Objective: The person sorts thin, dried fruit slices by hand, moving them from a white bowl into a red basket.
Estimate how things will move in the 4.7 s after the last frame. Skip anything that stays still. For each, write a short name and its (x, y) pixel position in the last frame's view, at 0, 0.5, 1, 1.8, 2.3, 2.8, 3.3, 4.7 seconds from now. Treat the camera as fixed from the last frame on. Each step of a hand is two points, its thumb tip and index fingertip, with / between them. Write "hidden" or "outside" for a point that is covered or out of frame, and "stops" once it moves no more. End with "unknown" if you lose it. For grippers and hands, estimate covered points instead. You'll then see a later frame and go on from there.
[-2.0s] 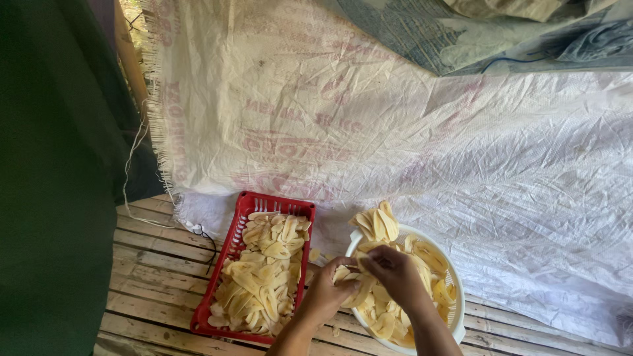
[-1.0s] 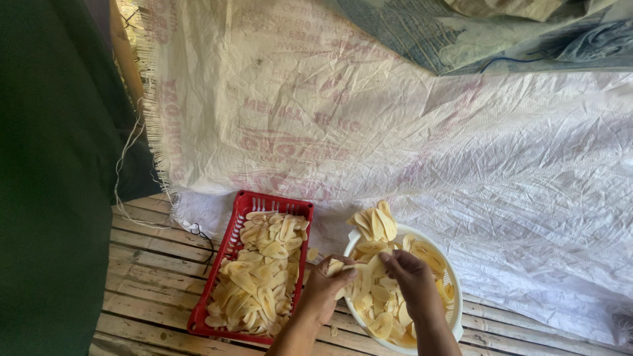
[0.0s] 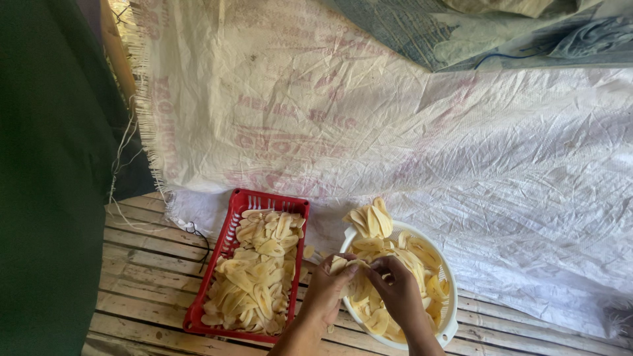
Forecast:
bunch of pale yellow fruit slices: (351, 272) (342, 267) (338, 269) (357, 269) (355, 277) (350, 277) (349, 281) hidden
left hand: (355, 266)/(355, 260) (332, 253)/(343, 246) (329, 255)/(339, 251) (349, 266)/(348, 262) (355, 272)/(354, 269) (352, 264)/(348, 265) (317, 243)/(348, 239) (370, 278)/(372, 273)
right hand: (369, 273)/(372, 270) (408, 264)/(412, 252) (380, 277)/(379, 269) (377, 267)/(374, 259) (395, 216)/(392, 210) (374, 245)/(371, 237) (383, 278)/(380, 259) (405, 267)/(402, 264)

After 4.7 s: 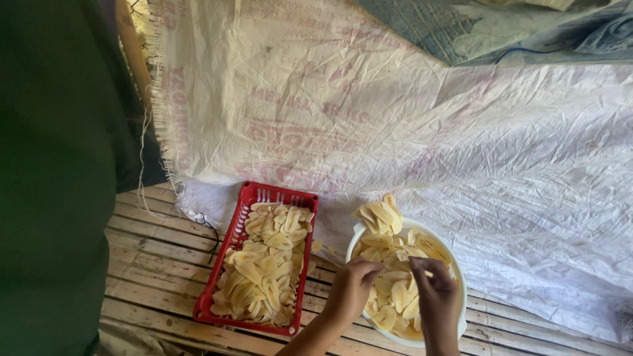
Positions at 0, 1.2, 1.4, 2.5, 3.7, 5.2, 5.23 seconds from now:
bunch of long yellow fruit slices: (252, 272) (257, 276) (257, 268) (309, 251) (329, 245) (311, 247) (313, 249)
left hand: (377, 274)/(379, 270) (239, 285)/(252, 265) (246, 281)/(256, 263) (321, 270)/(306, 233) (334, 262)/(322, 231) (315, 256)/(307, 235) (319, 259)/(311, 238)
right hand: (413, 264)/(409, 261) (406, 270)/(404, 261) (397, 272)/(393, 264) (340, 256)/(334, 240) (355, 259)/(354, 249) (393, 249)/(397, 243) (389, 248)/(392, 242)

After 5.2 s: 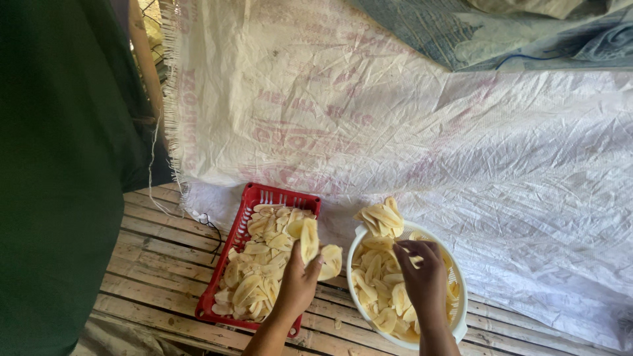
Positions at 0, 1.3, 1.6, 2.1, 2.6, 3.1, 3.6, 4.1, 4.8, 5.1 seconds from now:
bunch of long yellow fruit slices: (315, 248) (353, 296) (361, 317) (355, 296) (352, 296) (356, 295) (351, 292) (357, 276) (358, 279) (360, 282)
left hand: (321, 259)/(314, 238) (347, 272)/(355, 270) (368, 299)/(375, 300) (349, 284)/(355, 276) (359, 299)/(358, 264) (355, 296)/(355, 263) (349, 268)/(355, 255) (343, 250)/(355, 242) (349, 265)/(350, 245) (334, 258)/(349, 246)
right hand: (391, 249)/(395, 243) (430, 245)/(430, 240) (411, 275)/(414, 255) (421, 282)/(413, 271) (368, 302)/(360, 283) (414, 277)/(412, 265) (388, 291)/(394, 273) (363, 298)/(365, 277) (395, 282)/(391, 273) (430, 273)/(428, 264)

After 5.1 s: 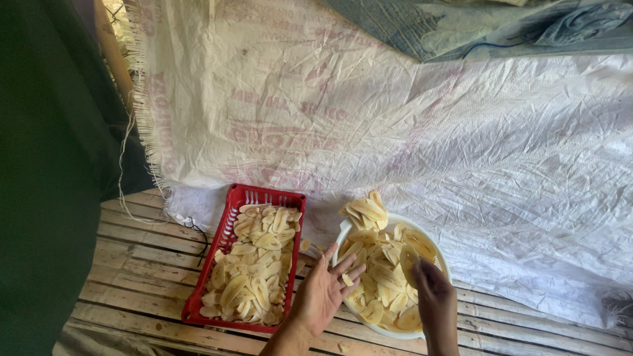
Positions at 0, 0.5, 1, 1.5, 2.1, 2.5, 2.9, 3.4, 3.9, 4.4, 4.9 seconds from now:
handful of oval yellow fruit slices: hidden hidden (245, 260) (244, 257) (244, 259) (234, 248) (236, 246) (248, 251) (240, 253) (242, 255) (272, 258)
left hand: (320, 257)/(335, 245) (325, 253)/(342, 242) (253, 248)/(241, 247) (252, 254)/(244, 241) (251, 262)/(244, 253) (221, 243)/(228, 243) (215, 246)/(230, 237) (254, 256)/(256, 247) (237, 252)/(242, 247) (236, 256)/(245, 249) (270, 263)/(277, 256)
right hand: (416, 267)/(414, 258) (364, 290)/(368, 280) (422, 279)/(427, 262) (418, 280)/(422, 268) (407, 279)/(408, 269) (397, 277)/(398, 267) (315, 283)/(315, 266) (290, 268)/(281, 244) (292, 269)/(285, 267) (404, 260)/(411, 245) (293, 289)/(293, 264)

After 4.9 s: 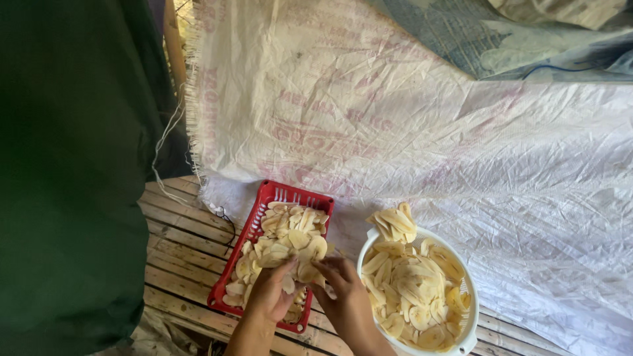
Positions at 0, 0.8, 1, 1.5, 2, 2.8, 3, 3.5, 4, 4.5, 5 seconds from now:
handful of oval yellow fruit slices: (295, 254) (301, 244) (303, 244) (313, 254) (312, 261) (322, 256) (321, 256) (317, 260) (325, 261) (322, 257) (327, 258)
left hand: (292, 259)/(298, 253) (299, 249)/(305, 243) (301, 248)/(306, 243) (317, 269)/(313, 256) (319, 282)/(321, 263) (320, 269)/(324, 257) (322, 272)/(324, 261) (316, 274)/(316, 256) (328, 288)/(335, 264) (320, 270)/(319, 255) (326, 269)/(326, 253)
right hand: (313, 287)/(316, 263) (318, 269)/(317, 261) (323, 265)/(320, 260) (393, 263)/(394, 255) (331, 273)/(328, 258) (331, 288)/(334, 272) (341, 280)/(337, 272) (433, 268)/(437, 255) (333, 281)/(341, 269) (393, 266)/(392, 262) (339, 289)/(338, 273)

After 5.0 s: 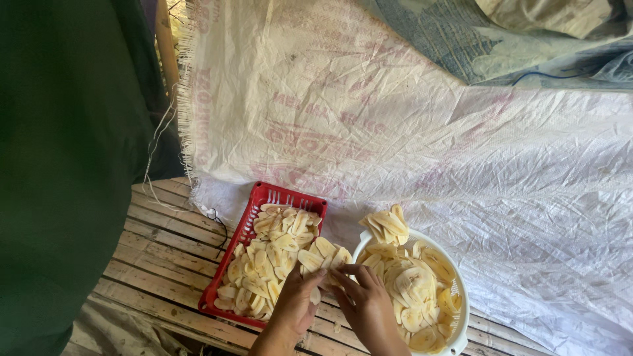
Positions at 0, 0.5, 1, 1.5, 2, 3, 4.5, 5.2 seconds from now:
handful of oval yellow fruit slices: (323, 259) (323, 264) (322, 261) (331, 266) (319, 261) (341, 277) (346, 268) (340, 272)
left hand: (322, 270)/(322, 254) (318, 270)/(318, 254) (315, 268)/(316, 251) (325, 273)/(325, 251) (316, 269)/(319, 252) (339, 281)/(336, 267) (335, 266)/(348, 262) (329, 267)/(350, 262)
right hand: (335, 290)/(334, 274) (418, 257)/(415, 242) (357, 279)/(353, 270) (357, 284)/(352, 276) (404, 281)/(401, 263) (369, 267)/(371, 251) (373, 283)/(376, 270) (349, 287)/(354, 280)

